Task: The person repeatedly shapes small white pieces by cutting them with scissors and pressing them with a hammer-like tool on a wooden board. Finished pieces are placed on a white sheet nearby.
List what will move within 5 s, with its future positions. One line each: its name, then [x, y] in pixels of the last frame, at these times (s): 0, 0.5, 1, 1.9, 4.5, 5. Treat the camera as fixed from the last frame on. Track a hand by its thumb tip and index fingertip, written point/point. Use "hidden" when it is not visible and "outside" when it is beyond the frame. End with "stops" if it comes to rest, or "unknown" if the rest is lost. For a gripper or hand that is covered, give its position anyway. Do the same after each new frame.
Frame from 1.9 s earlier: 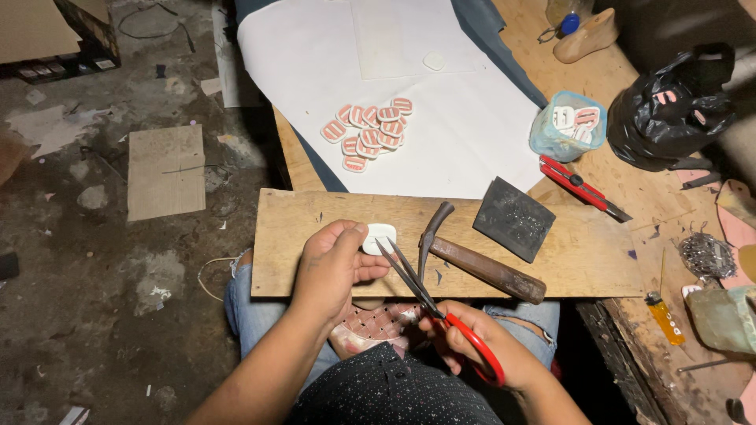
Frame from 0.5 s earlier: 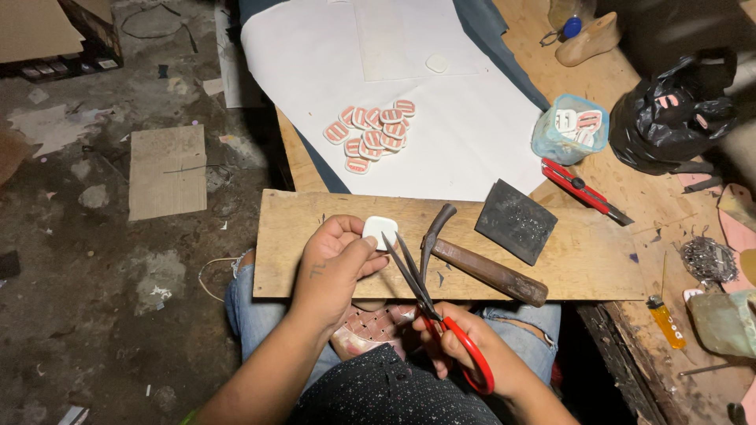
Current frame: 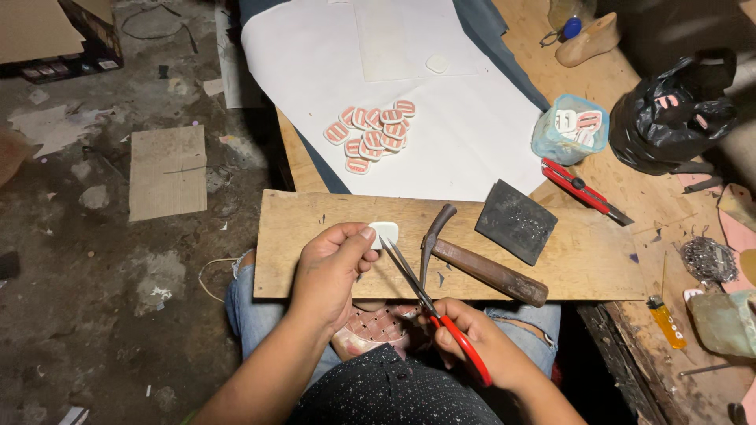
left hand: [368, 234]/[376, 232] [370, 238]/[379, 240] [363, 236]/[371, 233] [366, 239]/[376, 249] [410, 222]/[414, 206] unknown
right hand: [434, 331]/[423, 325] [430, 328]/[421, 329] [436, 335]/[420, 330] [430, 344]/[434, 338] unknown

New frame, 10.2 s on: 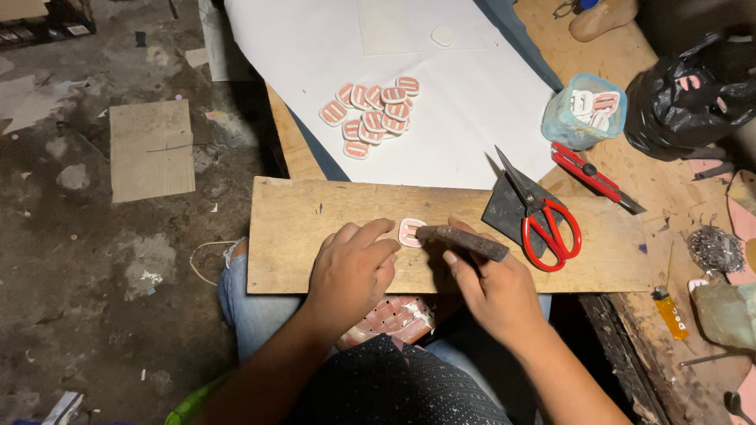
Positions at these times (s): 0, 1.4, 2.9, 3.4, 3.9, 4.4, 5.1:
wooden-handled hammer: [461, 242] [490, 235] [442, 309] [456, 298] [455, 298] [449, 302] [441, 312]
small white and pink buckle piece: [412, 233] [410, 218] [404, 251] [396, 250] [398, 259] [399, 257] [399, 251]
left hand: [391, 261]/[397, 244] [402, 232]/[405, 210] [391, 254]/[402, 240] [393, 252]/[403, 237] [393, 267]/[401, 253] [383, 258]/[400, 246] [386, 259]/[397, 242]
right hand: [446, 262]/[448, 232] [485, 268]/[495, 240] [425, 308]/[425, 285] [426, 300]/[432, 288] [427, 302]/[433, 285] [417, 306]/[425, 293] [417, 310]/[428, 293]

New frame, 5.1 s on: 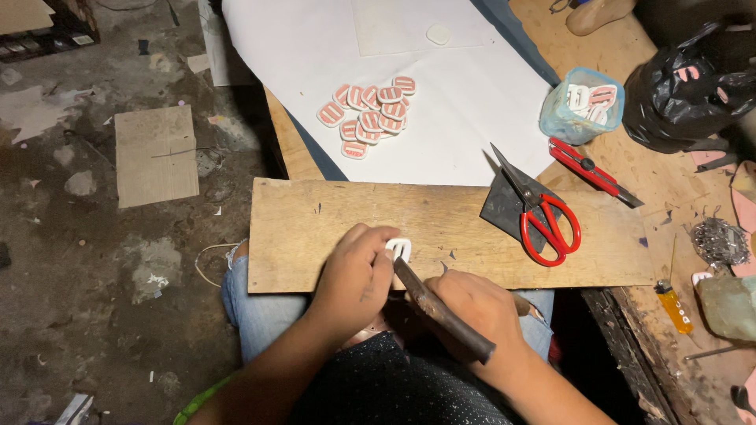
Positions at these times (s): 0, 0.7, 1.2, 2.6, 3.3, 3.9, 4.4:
wooden-handled hammer: [442, 309] [431, 246] [436, 257] [449, 232] [475, 255] [481, 255] [481, 255]
small white and pink buckle piece: [398, 249] [397, 237] [399, 237] [398, 239] [412, 237] [599, 101] hidden
left hand: [385, 257]/[397, 241] [389, 256]/[390, 246] [388, 255]/[390, 247] [399, 260]/[391, 250] [399, 232]/[405, 235] [398, 217]/[388, 218] [397, 217]/[390, 216]
right hand: [417, 308]/[428, 290] [427, 266]/[424, 234] [431, 275]/[425, 239] [440, 246]/[436, 216] [446, 253]/[447, 226] [603, 89]/[615, 77] [382, 124]/[397, 100]

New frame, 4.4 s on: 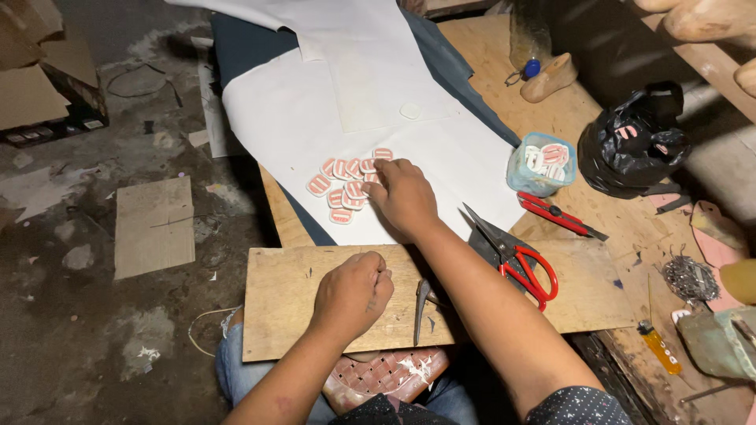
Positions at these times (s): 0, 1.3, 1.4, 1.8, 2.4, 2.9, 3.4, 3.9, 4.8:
red-handled scissors: [508, 251] [507, 251] [505, 248] [436, 346] [434, 348] [428, 346] stops
small white rounded square piece: hidden [383, 286] [378, 284] [363, 273] [367, 284] [366, 284] [359, 272] [368, 276] [365, 287]
left hand: [385, 274]/[379, 273] [375, 292]/[373, 272] [371, 289]/[368, 272] [354, 275]/[352, 262] [354, 280]/[363, 270] [352, 281]/[361, 270] [353, 282]/[354, 260] [352, 281]/[355, 279] [346, 277]/[359, 288]
right hand: [367, 188]/[379, 166] [524, 278]/[535, 250] [526, 282]/[532, 256] [438, 369]/[429, 351] [437, 365]/[428, 364] [431, 366]/[429, 362] [431, 374]/[431, 363] [435, 366]/[420, 367] [433, 376]/[433, 372]

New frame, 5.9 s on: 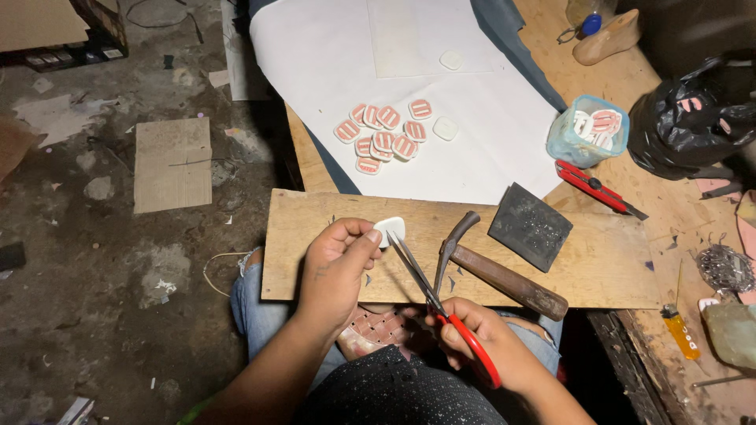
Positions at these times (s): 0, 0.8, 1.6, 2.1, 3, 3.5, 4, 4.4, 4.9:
right hand: [441, 327]/[432, 326] [435, 329]/[428, 328] [444, 331]/[431, 336] [441, 334]/[437, 332] [433, 339]/[435, 328] [434, 336]/[440, 315] [435, 335]/[443, 315] [435, 339]/[444, 306] [439, 332]/[453, 306]

